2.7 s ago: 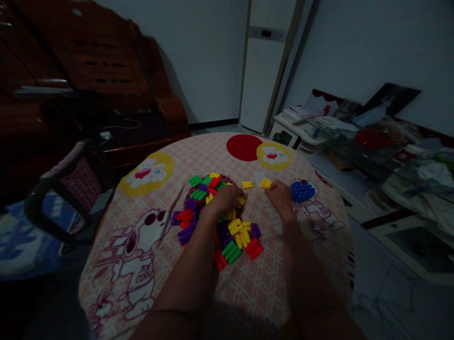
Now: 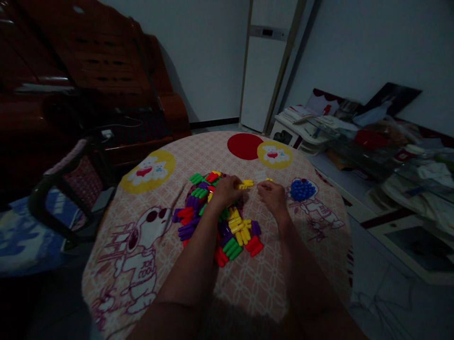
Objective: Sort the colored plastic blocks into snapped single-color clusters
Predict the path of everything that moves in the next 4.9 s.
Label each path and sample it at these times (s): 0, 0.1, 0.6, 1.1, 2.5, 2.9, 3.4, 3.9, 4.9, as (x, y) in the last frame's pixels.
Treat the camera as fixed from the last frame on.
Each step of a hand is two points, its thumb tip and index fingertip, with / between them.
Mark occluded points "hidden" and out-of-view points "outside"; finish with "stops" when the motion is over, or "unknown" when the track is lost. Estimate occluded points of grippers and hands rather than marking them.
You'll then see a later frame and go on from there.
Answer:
yellow plastic block: (241, 187) (246, 185) (251, 186) (265, 186) stops
yellow plastic block: (225, 201) (225, 201) (225, 201) (225, 201) (279, 189) (275, 188) stops
yellow plastic block: (211, 196) (211, 196) (211, 196) (211, 196) (211, 196) (211, 196) (211, 196) (222, 196) (244, 195)
left hand: (242, 191)/(242, 185) (247, 188)/(247, 182) (247, 189)/(247, 185) (216, 188)/(221, 186) (240, 184)/(241, 181) (236, 181)/(235, 179) (207, 175)/(207, 172) (218, 199)/(216, 195) (243, 196)/(243, 190)
right hand: (258, 187)/(256, 189) (252, 190)/(250, 190) (255, 188)/(257, 188) (267, 189)/(268, 190) (282, 188)/(280, 188) (279, 182)/(276, 186) (281, 179)/(277, 180) (266, 180)/(263, 182) (245, 189)/(243, 190)

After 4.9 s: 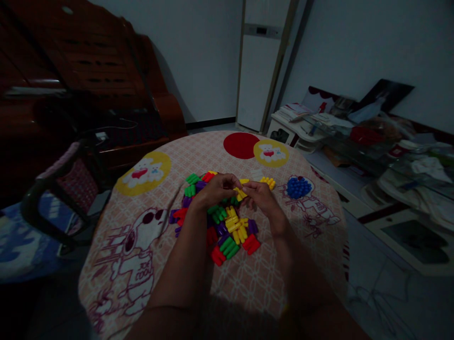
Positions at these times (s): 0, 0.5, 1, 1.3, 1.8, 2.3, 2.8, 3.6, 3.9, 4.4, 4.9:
yellow plastic block: (240, 195) (245, 191) (278, 190) (272, 189) (272, 190) (271, 190) (271, 190) (271, 190) (271, 190) hidden hidden
yellow plastic block: (231, 212) (231, 212) (231, 212) (231, 212) (231, 212) (229, 212) (265, 190) (264, 193) (264, 193) hidden hidden
yellow plastic block: (233, 224) (233, 224) (233, 224) (233, 224) (233, 224) (233, 224) (233, 224) (230, 224) (231, 219) (245, 192) (257, 180)
left hand: (239, 195)/(239, 189) (243, 190)/(244, 182) (241, 184)/(240, 178) (237, 182)/(236, 178) (230, 191)/(232, 191) (231, 187)/(233, 186) (228, 185)/(230, 184) (229, 183)/(232, 182) (232, 186)/(235, 185) (239, 195)/(244, 189) (238, 188)/(241, 182)
right hand: (241, 189)/(239, 189) (246, 194)/(248, 187) (273, 190)/(279, 187) (270, 191)/(276, 189) (262, 192)/(263, 194) (233, 212)/(233, 208) (266, 190)/(264, 190) (232, 228)/(229, 222) (233, 215)/(229, 215) (249, 192)/(247, 190) (262, 176)/(260, 174)

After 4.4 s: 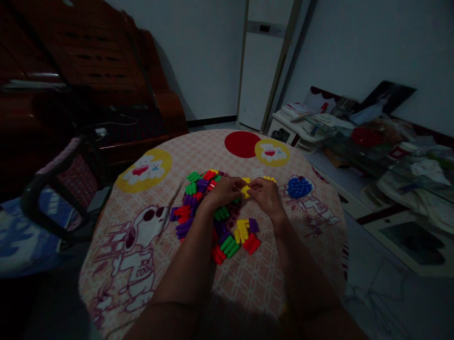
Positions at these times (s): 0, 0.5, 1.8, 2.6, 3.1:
yellow plastic block: (246, 179) (246, 179) (248, 185) (257, 184) (257, 184)
yellow plastic block: (246, 191) (258, 179) hidden hidden hidden
left hand: (240, 193)/(246, 187) (239, 186)/(242, 180) (213, 170)/(215, 166) (202, 170)/(202, 162) (218, 178)/(216, 179)
right hand: (250, 191)/(248, 188) (263, 175)/(261, 173) (246, 187)/(244, 182) (271, 195)/(274, 191) (281, 188)/(279, 193)

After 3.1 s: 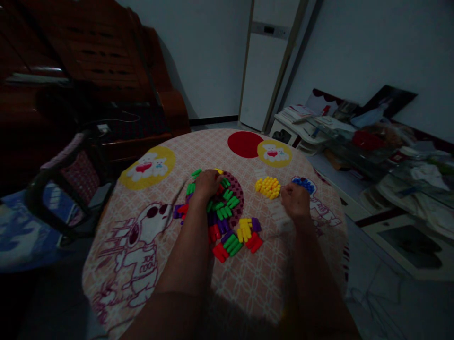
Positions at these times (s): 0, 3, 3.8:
yellow plastic block: (245, 223) (243, 225) (250, 212)
right hand: (284, 189)/(281, 194) (248, 226)/(246, 224) (255, 214)/(253, 212)

